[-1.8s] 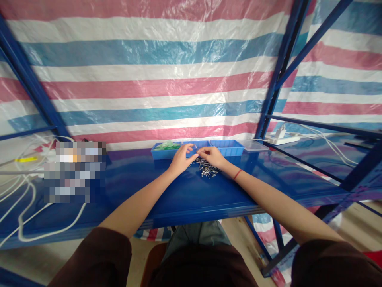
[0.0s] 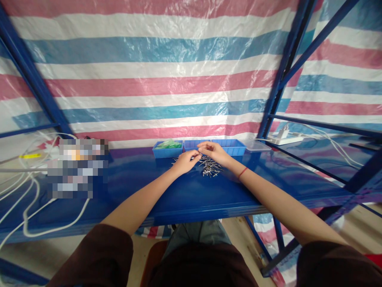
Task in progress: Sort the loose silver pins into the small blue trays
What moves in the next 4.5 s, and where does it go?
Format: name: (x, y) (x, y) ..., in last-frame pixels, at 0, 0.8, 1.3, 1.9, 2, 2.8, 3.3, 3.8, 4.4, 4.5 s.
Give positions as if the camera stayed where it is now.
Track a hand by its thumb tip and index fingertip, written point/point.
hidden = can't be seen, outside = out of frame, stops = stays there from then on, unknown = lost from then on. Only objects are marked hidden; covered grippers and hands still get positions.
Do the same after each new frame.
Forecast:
silver pin: (199, 151) (198, 150) (198, 150) (214, 141) (216, 142) hidden hidden hidden hidden hidden
silver pin: hidden hidden hidden hidden hidden (198, 159) (197, 152) (197, 152) (199, 149) (198, 149)
left hand: (200, 157)/(201, 158) (197, 153)/(197, 153) (196, 151)/(196, 151) (195, 153)/(195, 151) (196, 157)/(197, 156) (194, 160)/(197, 159) (196, 154)/(196, 153) stops
right hand: (199, 150)/(198, 149) (200, 150)/(199, 150) (200, 152)/(199, 153) (212, 141)/(211, 143) (215, 139)/(214, 143) (202, 161)/(201, 163) (199, 154)/(198, 155) (198, 155)/(197, 155) (200, 152)/(200, 151) (199, 152)/(199, 150)

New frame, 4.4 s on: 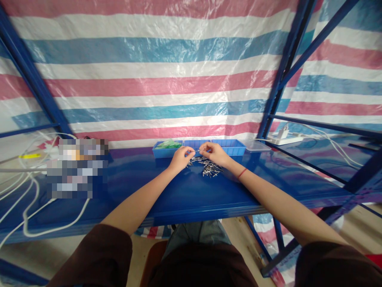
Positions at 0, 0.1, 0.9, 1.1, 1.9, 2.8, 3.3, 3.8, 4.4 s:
silver pin: (199, 149) (198, 149) (225, 140) hidden hidden hidden hidden hidden hidden
silver pin: hidden hidden hidden hidden (198, 159) (198, 151) (197, 151) (205, 144) hidden
left hand: (194, 153)/(194, 153) (194, 153)/(194, 154) (195, 161)/(196, 162) (194, 162)/(194, 164) (197, 160)/(196, 161) (198, 154)/(199, 155) (196, 152)/(195, 151) (197, 153)/(196, 148) (187, 151)/(191, 149)
right hand: (200, 152)/(200, 151) (199, 152)/(199, 151) (223, 140)/(225, 141) (207, 149)/(207, 151) (201, 157)/(199, 159) (198, 151)/(197, 151) (198, 152)/(197, 154) (203, 146)/(203, 152) (197, 154)/(201, 157)

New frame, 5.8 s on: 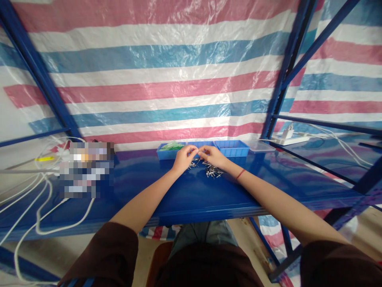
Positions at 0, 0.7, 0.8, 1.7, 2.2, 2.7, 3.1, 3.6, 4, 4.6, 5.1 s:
pile of silver pins: (212, 170) (212, 170) (212, 170) (212, 170) (209, 166) (204, 167) stops
silver pin: (198, 150) (203, 148) (212, 138) hidden hidden hidden hidden hidden hidden hidden hidden
silver pin: hidden hidden hidden hidden hidden hidden (201, 158) (201, 155) (202, 153) (201, 152) (212, 139)
left hand: (197, 151)/(198, 151) (197, 154)/(199, 152) (197, 155)/(199, 152) (197, 163)/(198, 166) (204, 168)/(201, 160) (205, 165)/(201, 164) (200, 162)/(200, 162) (200, 157)/(201, 158) (201, 155)/(201, 155) (199, 154)/(199, 153) (199, 158)/(199, 155)
right hand: (198, 153)/(198, 154) (205, 147)/(206, 151) (213, 140)/(214, 145) (205, 161)/(200, 163) (215, 174)/(210, 163) (204, 166)/(199, 165) (203, 160)/(201, 159) (203, 158)/(202, 153) (202, 158)/(200, 157) (203, 154)/(202, 153) (215, 141)/(215, 142)

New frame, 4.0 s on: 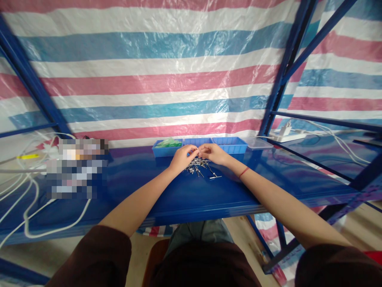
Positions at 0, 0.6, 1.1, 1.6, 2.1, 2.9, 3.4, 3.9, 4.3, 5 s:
silver pin: (199, 150) (199, 148) (209, 135) (215, 138) hidden hidden hidden hidden hidden hidden
silver pin: hidden hidden hidden hidden hidden (199, 154) (198, 152) (197, 152) (220, 138) hidden
left hand: (198, 152)/(198, 152) (196, 151)/(197, 150) (196, 155)/(196, 152) (198, 161)/(199, 161) (196, 159)/(197, 161) (198, 152)/(198, 154) (196, 153)/(198, 153) (195, 153)/(197, 154) (195, 160)/(195, 160) (195, 156)/(195, 157)
right hand: (199, 155)/(197, 154) (200, 151)/(199, 150) (213, 137)/(213, 139) (217, 139)/(214, 141) (205, 155)/(201, 157) (197, 156)/(200, 161) (198, 155)/(198, 158) (200, 152)/(199, 155) (221, 138)/(222, 139) (201, 157)/(199, 157)

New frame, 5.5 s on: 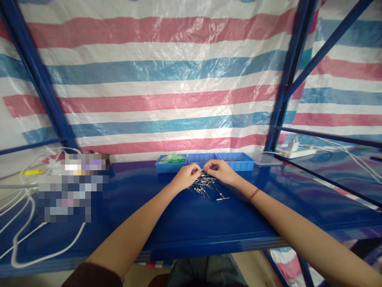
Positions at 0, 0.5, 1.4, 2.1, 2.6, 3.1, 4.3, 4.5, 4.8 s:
silver pin: (203, 170) (203, 169) (220, 157) hidden hidden hidden hidden hidden hidden
left hand: (201, 171)/(201, 173) (202, 172)/(204, 174) (201, 176)/(201, 176) (197, 179)/(197, 180) (198, 178)/(198, 180) (198, 174)/(199, 175) (203, 170)/(205, 171) stops
right hand: (205, 170)/(204, 171) (203, 170)/(204, 171) (221, 151)/(219, 159) (207, 176)/(207, 180) (207, 177)/(208, 180) (206, 176)/(204, 175) (205, 167)/(204, 166) stops

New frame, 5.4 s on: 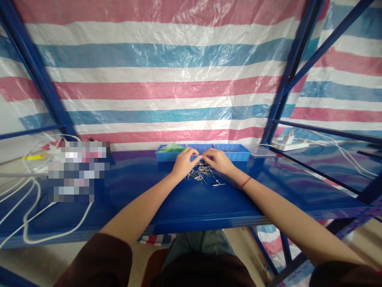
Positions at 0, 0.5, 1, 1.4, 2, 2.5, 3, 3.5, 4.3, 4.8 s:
silver pin: (202, 155) (217, 147) hidden hidden hidden hidden hidden hidden hidden hidden
silver pin: hidden hidden hidden hidden (200, 159) (199, 157) (204, 149) hidden hidden hidden
left hand: (200, 157)/(198, 154) (200, 166)/(199, 167) (200, 168)/(200, 169) (201, 167)/(200, 169) (201, 162)/(200, 164) (200, 160)/(199, 160) (200, 158)/(198, 152) (194, 164)/(197, 166) (193, 162)/(197, 165) (201, 163)/(200, 159)
right hand: (203, 157)/(202, 159) (217, 142)/(215, 150) (206, 165)/(201, 169) (204, 165)/(201, 169) (200, 159)/(201, 161) (200, 159)/(200, 159) (205, 152)/(206, 158) (204, 165)/(205, 165) (202, 166)/(201, 168) (203, 159)/(202, 161)

